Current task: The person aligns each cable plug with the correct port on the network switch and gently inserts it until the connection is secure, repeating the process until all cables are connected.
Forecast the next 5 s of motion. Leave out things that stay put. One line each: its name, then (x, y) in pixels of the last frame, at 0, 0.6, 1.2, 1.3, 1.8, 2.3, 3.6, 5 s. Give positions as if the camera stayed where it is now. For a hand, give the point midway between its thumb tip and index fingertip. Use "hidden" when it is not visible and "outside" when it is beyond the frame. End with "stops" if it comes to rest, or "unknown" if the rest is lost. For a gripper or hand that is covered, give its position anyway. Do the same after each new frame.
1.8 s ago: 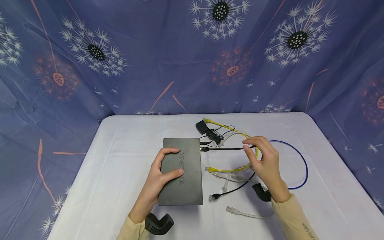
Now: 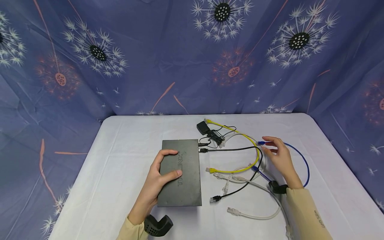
blue ethernet cable: (308, 170) (308, 170) (308, 167) (308, 167) (308, 167) (307, 166) (328, 150) (280, 132)
right hand: (267, 143) (266, 144) (266, 143) (266, 143) (267, 143) (269, 142) (277, 135) (245, 147)

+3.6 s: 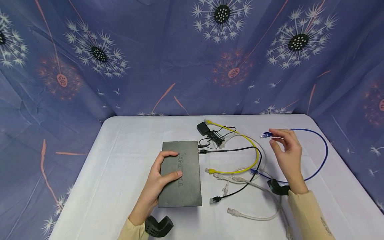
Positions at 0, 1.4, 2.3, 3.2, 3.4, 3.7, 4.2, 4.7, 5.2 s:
blue ethernet cable: (327, 150) (279, 131) (272, 132) (268, 134) (268, 134) (269, 138) stops
left hand: (183, 164) (184, 160) (188, 161) stops
right hand: (276, 136) (245, 147) (229, 154) (222, 153) (221, 153) (220, 154) (220, 154) stops

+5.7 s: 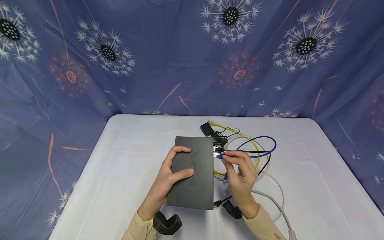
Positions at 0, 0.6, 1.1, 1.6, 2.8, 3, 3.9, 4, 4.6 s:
blue ethernet cable: (272, 139) (270, 138) (269, 137) (271, 138) (269, 138) (268, 137) (261, 134) (260, 134) (252, 131)
right hand: (226, 158) (224, 158) (223, 155) (224, 156) (224, 157) (223, 156) (225, 157) (227, 157) (236, 159)

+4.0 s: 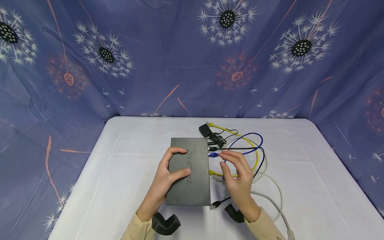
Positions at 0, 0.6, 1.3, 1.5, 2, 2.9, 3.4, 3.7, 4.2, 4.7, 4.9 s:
blue ethernet cable: (257, 134) (250, 131) (246, 131) stops
short gray ethernet cable: (271, 200) (271, 200) (271, 200) (271, 200) (271, 200) (271, 200) (271, 200) (272, 202) (270, 205) (250, 193) (252, 189)
right hand: (225, 158) (234, 159) (238, 166) (238, 170) (240, 178) (241, 189) (241, 192) (241, 193) (240, 192) (241, 186) (242, 183)

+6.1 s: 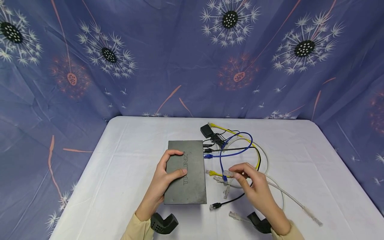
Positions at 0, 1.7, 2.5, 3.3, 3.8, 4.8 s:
short gray ethernet cable: (274, 185) (265, 185) (269, 181) (270, 175) stops
right hand: (235, 173) (226, 170) (222, 170) (222, 166) stops

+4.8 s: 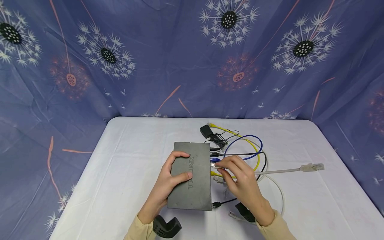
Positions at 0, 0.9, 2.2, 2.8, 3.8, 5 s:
gray network switch: (191, 175) (192, 176) (192, 175) (191, 172) (185, 169) (184, 170)
short gray ethernet cable: (268, 172) (269, 173) (268, 171) (264, 167) (251, 162) (251, 162)
left hand: (194, 165) (195, 165) (196, 164) (193, 162) (188, 159) (187, 160)
right hand: (220, 167) (220, 166) (219, 166) (220, 164) (243, 171) (252, 197)

